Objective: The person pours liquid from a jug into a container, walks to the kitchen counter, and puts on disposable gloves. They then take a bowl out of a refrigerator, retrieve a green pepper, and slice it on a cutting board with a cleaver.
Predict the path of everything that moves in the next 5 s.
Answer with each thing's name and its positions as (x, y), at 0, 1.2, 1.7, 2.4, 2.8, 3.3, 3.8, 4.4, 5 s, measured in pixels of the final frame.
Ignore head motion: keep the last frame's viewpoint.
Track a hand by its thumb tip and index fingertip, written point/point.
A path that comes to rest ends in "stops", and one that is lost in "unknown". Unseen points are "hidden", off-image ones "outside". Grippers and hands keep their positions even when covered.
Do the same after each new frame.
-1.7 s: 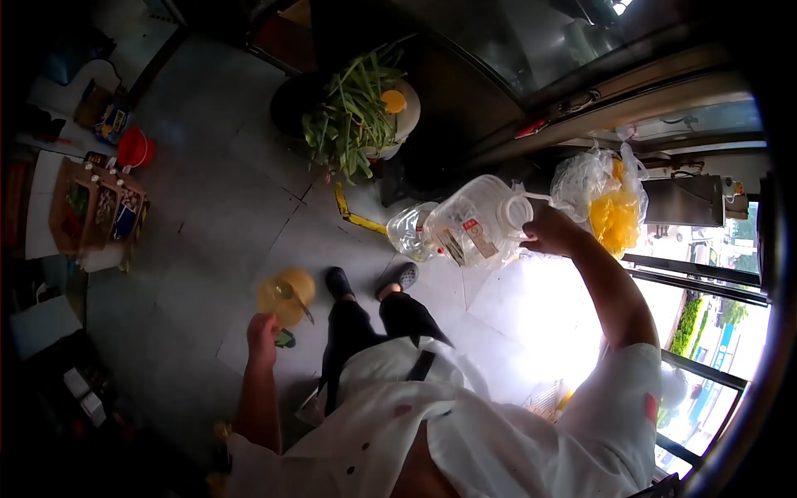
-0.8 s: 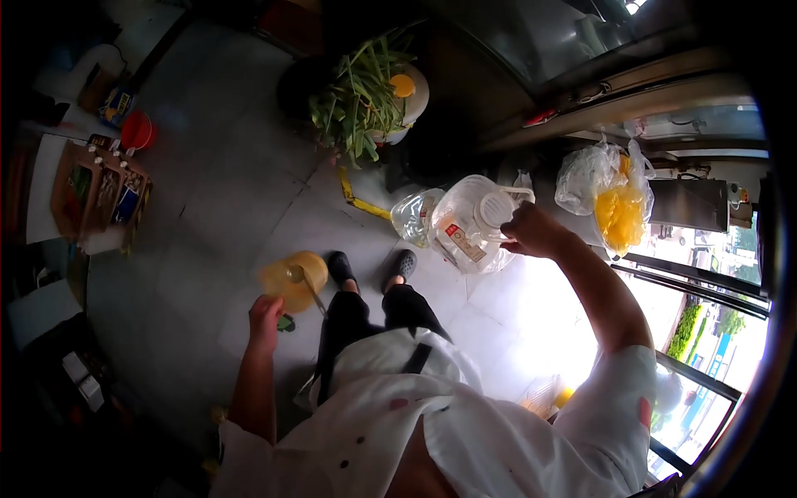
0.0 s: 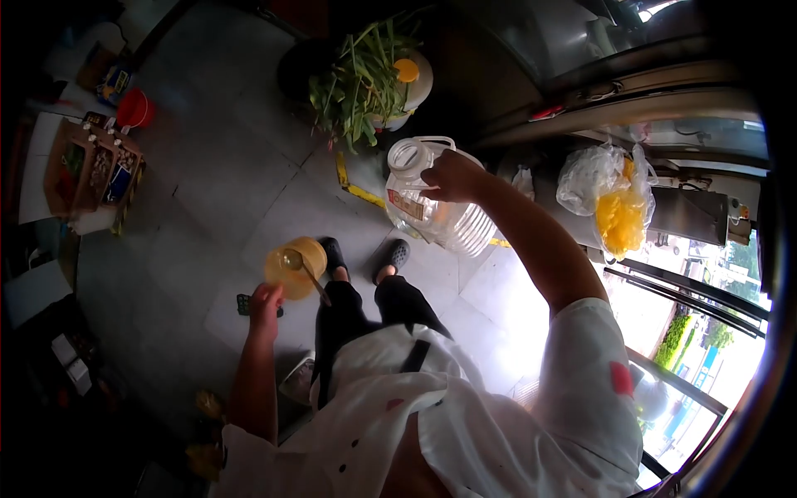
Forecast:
large clear plastic jug: (438, 205) (403, 194) (385, 189) (378, 186) stops
yellow plastic cup with spoon: (295, 268) (332, 187) (318, 191) (316, 192) (316, 193) (318, 194) stops
left hand: (278, 285)/(278, 288) (320, 195)/(317, 201) (310, 198)/(307, 202) (307, 199)/(306, 201) (308, 201)/(307, 203) (309, 202)/(308, 203) stops
right hand: (428, 195)/(435, 183) (367, 201)/(369, 197) (343, 203)/(344, 201) (331, 202)/(332, 200) (329, 204)/(330, 201) stops

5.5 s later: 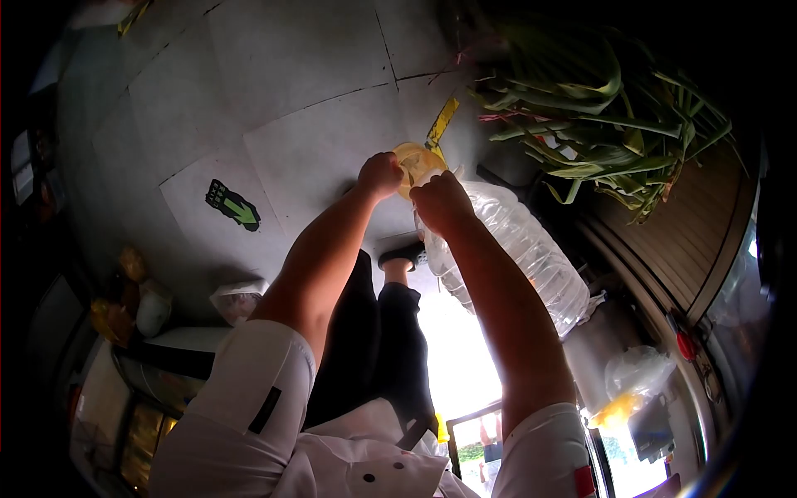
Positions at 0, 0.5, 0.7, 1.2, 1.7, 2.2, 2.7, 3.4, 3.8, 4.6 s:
large clear plastic jug: (512, 251) (511, 251) (512, 251) (511, 253) (523, 278) (557, 326) (617, 288) (606, 244) (599, 239) (599, 239)
yellow plastic cup with spoon: (418, 168) (417, 168) (418, 169) (418, 170) (429, 204) (449, 297) (378, 344) (302, 316) (347, 142) (390, 4)
orange jug cap: (666, 164) (666, 164) (666, 164) (666, 164) (666, 164) (666, 164) (666, 164) (666, 164) (667, 158) (670, 297)
left hand: (397, 170)/(395, 170) (397, 169)/(394, 168) (396, 170)/(394, 169) (394, 170)/(393, 170) (400, 200)/(396, 200) (415, 302)/(409, 303) (335, 367)/(331, 359) (256, 354)/(250, 358) (264, 170)/(251, 180) (279, 28)/(263, 27)
right hand: (422, 204)/(426, 203) (420, 203)/(424, 202) (420, 203)/(425, 202) (420, 208)/(425, 206) (459, 293)/(460, 291) (597, 430)/(601, 426) (648, 407)/(657, 394) (638, 349)/(647, 335) (665, 186)/(685, 160) (673, 305)/(689, 292)

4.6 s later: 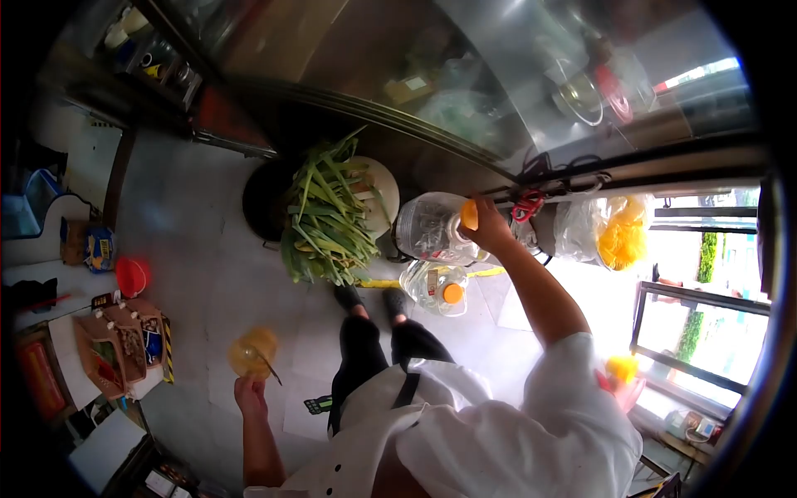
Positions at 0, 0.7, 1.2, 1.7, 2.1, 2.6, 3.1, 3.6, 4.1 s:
yellow plastic cup with spoon: (253, 352) (267, 422) (288, 448) (297, 459) (296, 457) (294, 457) (293, 451) (284, 445) (285, 442)
orange jug cap: (470, 214) (456, 223) (457, 228) (459, 232) (466, 242) (463, 234) (460, 229) (459, 228) (463, 237)
left hand: (250, 375)/(248, 375) (273, 443)/(274, 440) (301, 465)/(296, 459) (312, 475)/(307, 469) (309, 473)/(305, 467) (307, 473)/(302, 466) (305, 469)/(301, 463) (307, 459)/(300, 457) (309, 460)/(302, 457)
right hand: (461, 229)/(470, 195) (453, 240)/(460, 204) (465, 246)/(451, 213) (466, 238)/(449, 220) (468, 252)/(464, 217) (469, 246)/(463, 211) (457, 242)/(464, 212) (464, 237)/(458, 203) (459, 247)/(468, 214)

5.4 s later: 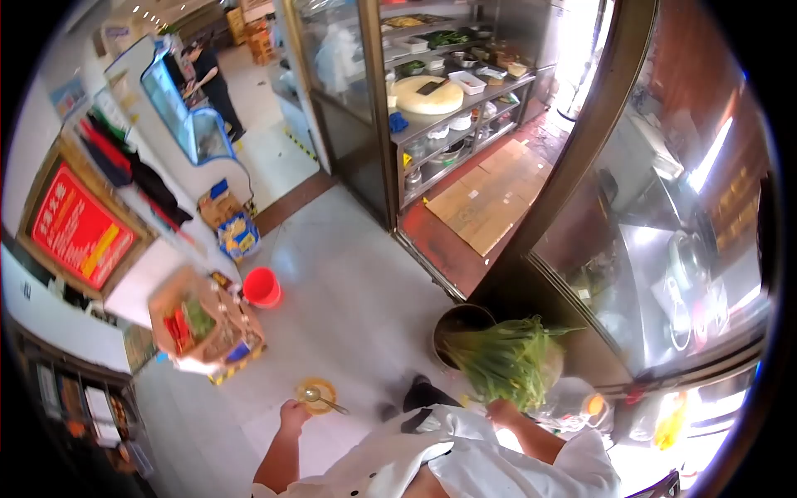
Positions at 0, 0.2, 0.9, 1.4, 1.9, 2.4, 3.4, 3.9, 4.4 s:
yellow plastic cup with spoon: (316, 396) (322, 316) (418, 147) (486, 95) (492, 50) (491, 42) (489, 56) stops
left hand: (305, 405)/(305, 405) (308, 322)/(309, 323) (404, 147)/(403, 150) (478, 92)/(477, 94) (486, 48)/(485, 49) (486, 42)/(486, 42) (486, 57)/(485, 59) (495, 53)/(490, 52) (535, 87)/(532, 95)
right hand: (488, 415)/(489, 414) (455, 346)/(453, 350) (474, 234)/(474, 242) (506, 205)/(504, 213) (560, 116)/(559, 119) (552, 129)/(552, 131) (564, 113)/(564, 115) (560, 106)/(561, 109) (529, 82)/(524, 84)

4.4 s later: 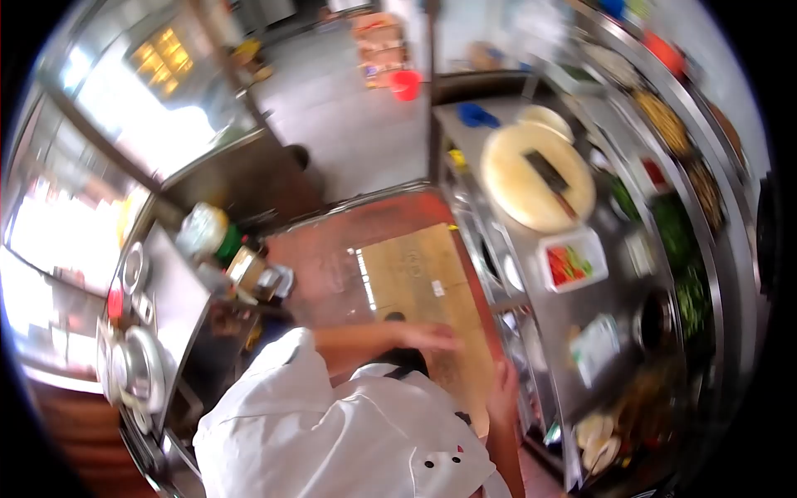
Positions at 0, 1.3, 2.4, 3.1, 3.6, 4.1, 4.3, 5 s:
metal-framed sliding glass door: (187, 131) (212, 126) (240, 141) (231, 123) (223, 134) stops
white plastic jug: hidden (196, 259) (200, 262) (210, 234) (200, 168) (203, 197) (214, 206) (438, 472)
small white jug cap: hidden hidden hidden (196, 254) (217, 163) (231, 175) (282, 202) (469, 474)
left hand: (458, 347)/(458, 346) (247, 265)/(249, 273) (195, 274)/(202, 280) (210, 248)/(216, 253) (206, 189)/(202, 192) (223, 196)/(225, 184) (236, 210)/(241, 198) (423, 436)/(447, 452)
right hand: (501, 369)/(505, 359) (249, 69)/(255, 69) (274, 56)/(290, 55) (240, 77)/(250, 81) (231, 141)/(240, 135) (259, 178)/(270, 179) (282, 197)/(291, 199) (462, 480)/(487, 471)

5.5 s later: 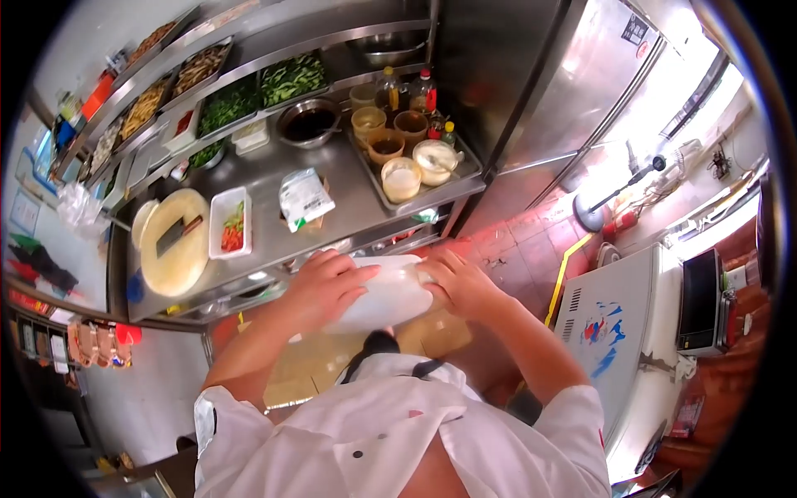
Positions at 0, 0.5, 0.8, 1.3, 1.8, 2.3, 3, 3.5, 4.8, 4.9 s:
white plastic jug: (376, 293) (365, 184) (376, 152) (403, 98) (392, 81) (387, 72) (391, 67) (392, 65) (399, 89) (400, 88)
small white jug cap: (427, 274) (422, 196) (419, 154) (493, 150) (528, 241) hidden hidden hidden hidden hidden
left hand: (359, 292)/(375, 272) (354, 187)/(372, 171) (363, 155)/(380, 140) (386, 91)/(396, 80) (407, 66)/(411, 67) (415, 78)/(418, 81) (419, 79)/(421, 83) (422, 83)/(421, 84) (439, 110)/(440, 109) (439, 111)/(440, 109)
right hand: (428, 287)/(424, 267) (420, 197)/(433, 192) (418, 160)/(421, 147) (496, 145)/(487, 147) (527, 232)/(525, 242) (522, 290)/(522, 299) (529, 280)/(527, 289) (525, 284)/(523, 294) (531, 298)/(528, 308) (533, 300)/(529, 308)

